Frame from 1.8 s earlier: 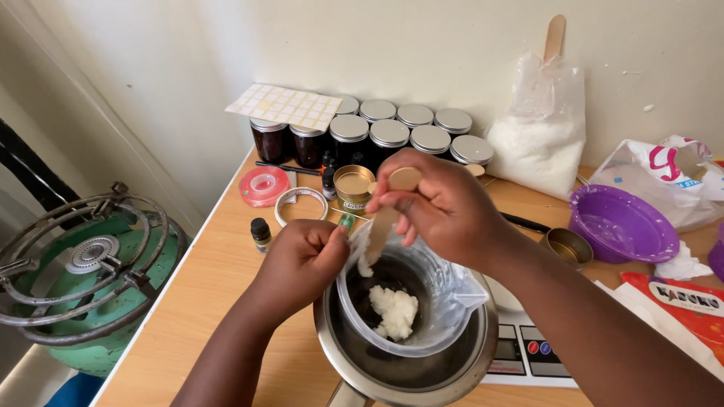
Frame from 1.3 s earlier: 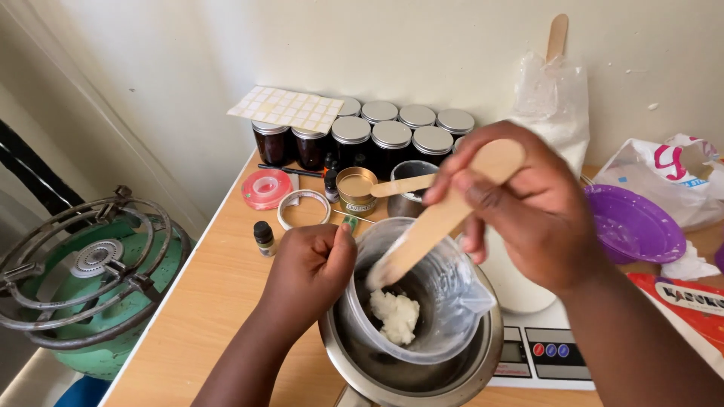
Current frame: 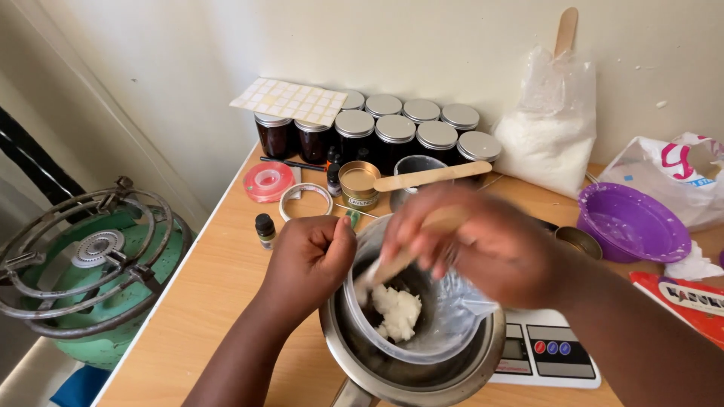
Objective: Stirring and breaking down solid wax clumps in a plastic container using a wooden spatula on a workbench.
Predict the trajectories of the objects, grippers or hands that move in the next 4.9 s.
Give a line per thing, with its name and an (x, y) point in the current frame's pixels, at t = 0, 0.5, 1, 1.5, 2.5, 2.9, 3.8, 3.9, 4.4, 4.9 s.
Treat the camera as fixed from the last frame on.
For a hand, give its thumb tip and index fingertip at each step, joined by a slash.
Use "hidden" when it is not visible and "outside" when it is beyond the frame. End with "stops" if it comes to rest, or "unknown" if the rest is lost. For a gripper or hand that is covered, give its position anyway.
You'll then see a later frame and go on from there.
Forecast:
wooden spatula with waxy tip: (409, 251) (439, 233) (403, 298) (484, 347) (480, 237) (410, 228) (466, 243) (458, 240) (484, 222) (546, 203)
left hand: (347, 221)/(322, 262) (363, 232)/(326, 267) (359, 232)/(334, 273) (354, 229)/(324, 270) (365, 232)/(328, 263) (365, 235)/(332, 266) (354, 226)/(328, 267) (356, 226)/(331, 268) stops
right hand: (433, 244)/(409, 247) (456, 208)/(449, 201) (388, 318)/(391, 305) (534, 358)/(467, 370) (493, 217)/(489, 217) (414, 202)/(406, 201) (514, 167)/(511, 180) (502, 179)/(494, 197) (531, 179)/(538, 185) (618, 151)/(615, 162)

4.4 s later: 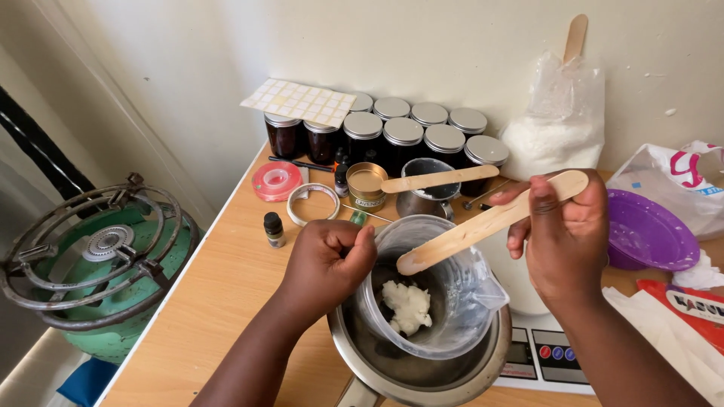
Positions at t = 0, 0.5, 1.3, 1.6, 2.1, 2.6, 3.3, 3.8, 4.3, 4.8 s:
clear plastic measuring jug: (431, 287) (427, 295) (427, 288) (428, 296) (426, 284) (426, 294) (430, 281) (428, 289) (430, 289) (434, 302)
wooden spatula with waxy tip: (492, 223) (555, 205) (588, 247) (577, 221) (572, 235) (533, 211) (559, 241) (496, 195) (501, 227) (454, 292)
left hand: (372, 229)/(342, 265) (369, 228)/(338, 264) (361, 225)/(333, 261) (369, 233)/(334, 264) (360, 224)/(329, 258) (371, 228)/(332, 260) (371, 228)/(345, 271) (370, 230)/(340, 264) (375, 234)/(341, 266) (377, 238)/(351, 277)
right hand: (540, 181)/(547, 187) (628, 154)/(625, 165) (689, 208)/(668, 202) (643, 183)/(638, 186) (654, 190)/(620, 191) (584, 180)/(593, 173) (609, 206)/(618, 200) (549, 161)/(552, 147) (539, 194)/(543, 188) (512, 293)/(479, 292)

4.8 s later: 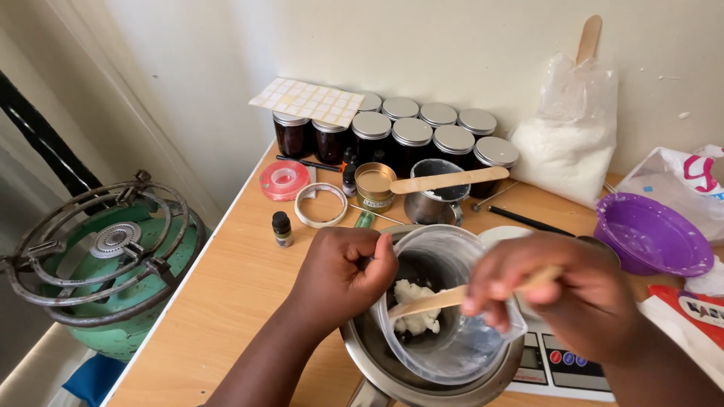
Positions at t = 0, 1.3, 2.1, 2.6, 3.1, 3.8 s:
clear plastic measuring jug: (446, 303) (443, 299) (437, 296) (440, 297) (441, 297) (420, 266)
wooden spatula with waxy tip: (469, 294) (558, 302) (467, 294) (467, 300) (502, 287) (377, 167)
left hand: (388, 238)/(361, 277) (385, 238)/(362, 276) (381, 235)/(354, 272) (381, 236)/(352, 270) (380, 234)/(350, 267) (349, 207)/(315, 241)
right hand: (533, 296)/(496, 294) (597, 305)/(619, 295) (469, 296)/(478, 292) (466, 299)/(478, 307) (527, 292)/(519, 279) (597, 249)/(573, 275)

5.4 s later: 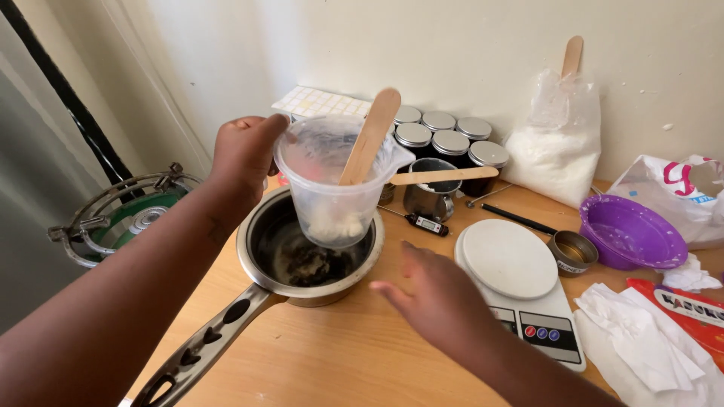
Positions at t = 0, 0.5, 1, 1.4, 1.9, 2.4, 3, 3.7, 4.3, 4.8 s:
clear plastic measuring jug: (337, 179) (346, 181) (355, 157) (362, 158) (333, 167) (334, 161) (384, 147) (511, 163) (539, 212) (529, 219)
white paper tissue: (633, 333) (629, 330) (667, 198) (491, 267) (487, 266) (552, 213) (526, 238) (518, 262) (518, 276) (518, 276)
left hand: (286, 127)/(267, 148) (292, 127)/(273, 146) (298, 108)/(285, 120) (303, 108)/(296, 120) (276, 123)/(273, 135) (276, 120)/(270, 131) (321, 99)/(320, 109) (440, 110)/(411, 126) (484, 172)/(464, 191) (486, 154)/(462, 159)
right hand: (379, 285)/(404, 245) (633, 361)/(643, 362) (610, 259)/(610, 250) (529, 256)/(526, 245) (526, 262)/(520, 267) (577, 232)/(560, 217) (504, 258)/(481, 243) (548, 247)/(536, 227) (630, 227)/(647, 211) unknown

